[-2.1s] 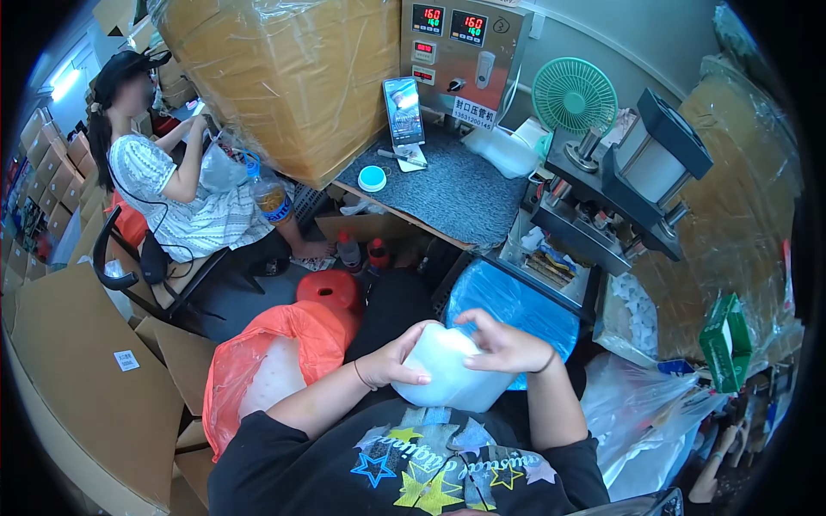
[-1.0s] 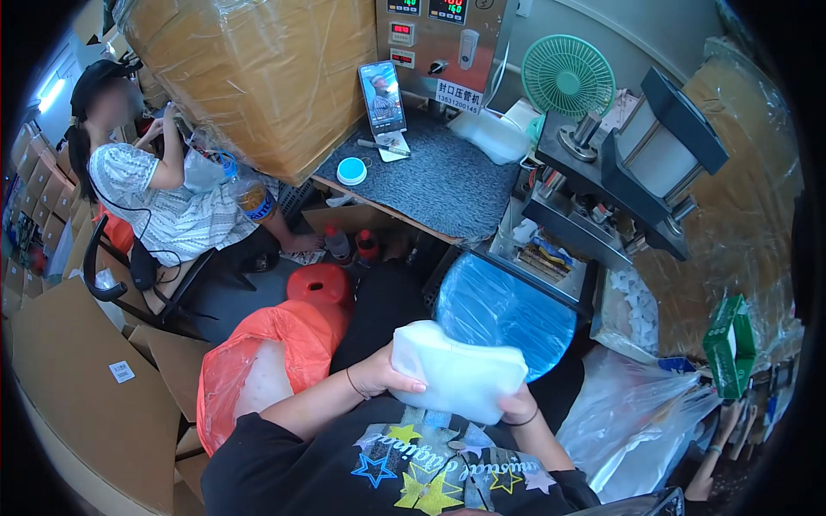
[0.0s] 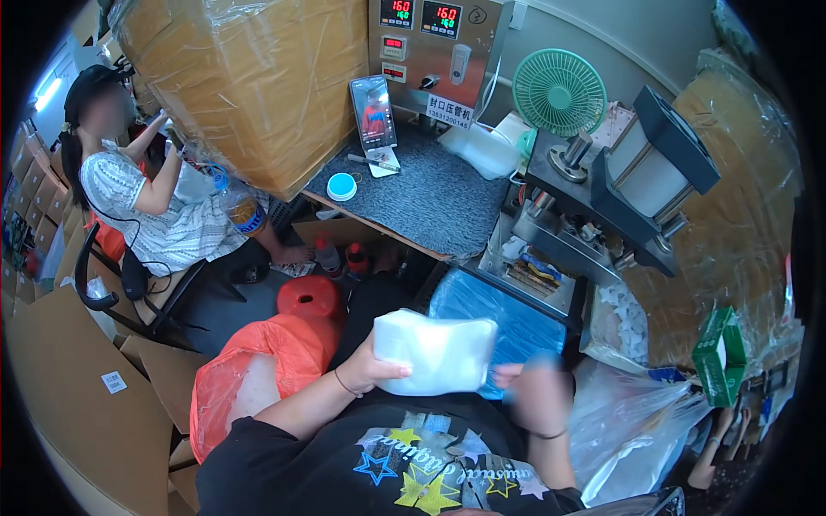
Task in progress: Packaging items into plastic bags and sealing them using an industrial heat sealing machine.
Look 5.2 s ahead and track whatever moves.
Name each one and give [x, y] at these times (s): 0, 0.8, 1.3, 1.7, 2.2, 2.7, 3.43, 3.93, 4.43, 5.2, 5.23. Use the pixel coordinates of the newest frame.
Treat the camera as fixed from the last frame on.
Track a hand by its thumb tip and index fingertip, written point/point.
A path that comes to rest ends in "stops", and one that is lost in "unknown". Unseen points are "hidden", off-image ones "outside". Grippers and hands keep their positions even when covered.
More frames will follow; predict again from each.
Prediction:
stack of translucent white plastic bags: [435, 355] [442, 191] [472, 172] [477, 170] [481, 170] [469, 171] stops
left hand: [410, 376]/[422, 327] [419, 205]/[420, 157] [455, 174]/[445, 138] [456, 177]/[439, 127] [458, 178]/[442, 122] [427, 231]/[432, 197] [251, 382]/[245, 384] [265, 410]/[249, 403] [238, 395]/[245, 393] [272, 397]/[260, 391] [273, 401]/[260, 393]
right hand: [536, 370]/[526, 375] [505, 369]/[505, 375] [486, 361]/[488, 370] [480, 366]/[483, 373] [478, 368]/[483, 376] [475, 368]/[480, 376] [453, 371]/[462, 377] [448, 368]/[458, 375] [458, 366]/[468, 372] stops

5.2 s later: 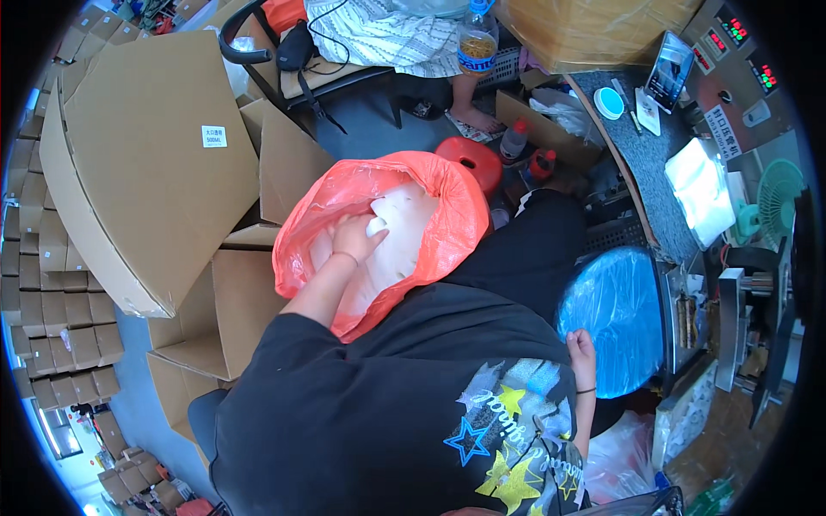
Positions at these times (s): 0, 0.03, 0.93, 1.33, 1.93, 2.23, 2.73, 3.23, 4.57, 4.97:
stack of translucent white plastic bags: [377, 248] [377, 249] [374, 244] [370, 240] [568, 322] [574, 363] [681, 180] [698, 194] stops
left hand: [385, 232]/[375, 219] [384, 237]/[375, 221] [380, 242]/[359, 216] [375, 248]/[358, 213] [518, 321]/[550, 280] [570, 363]/[590, 325] [683, 176]/[682, 155] [691, 179]/[680, 142] [390, 221]/[375, 212] [387, 232]/[375, 217]
right hand: [569, 333]/[571, 345] [570, 333]/[571, 345] [567, 336]/[569, 347] [567, 336]/[568, 348] [599, 322]/[579, 301] [588, 362]/[571, 353] [608, 395]/[596, 401] [592, 371]/[581, 379] [578, 346]/[573, 360] unknown

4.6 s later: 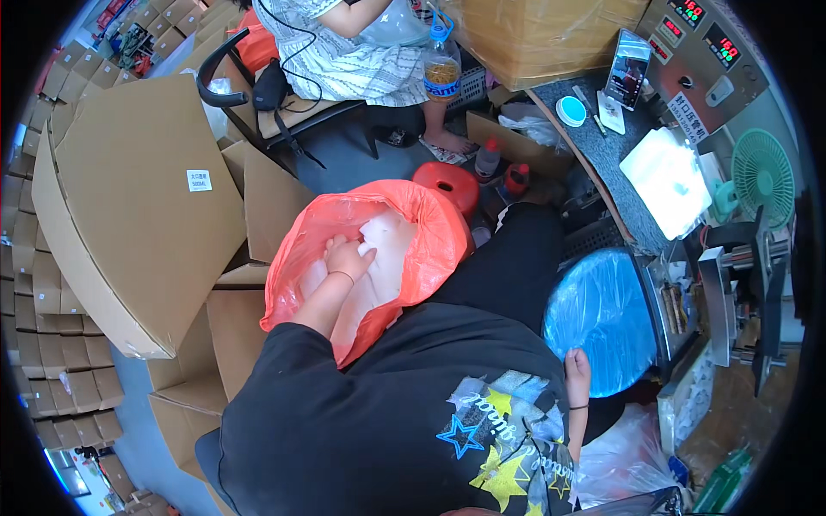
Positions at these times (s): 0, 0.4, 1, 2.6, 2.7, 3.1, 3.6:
stack of translucent white plastic bags: [368, 268] [366, 269] [351, 237] [596, 352] [609, 331] [653, 198] [671, 185]
left hand: [374, 251]/[358, 244] [372, 262]/[359, 249] [343, 224]/[333, 198] [588, 338]/[602, 298] [598, 317]/[611, 273] [643, 189]/[639, 152] [657, 178]/[647, 144]

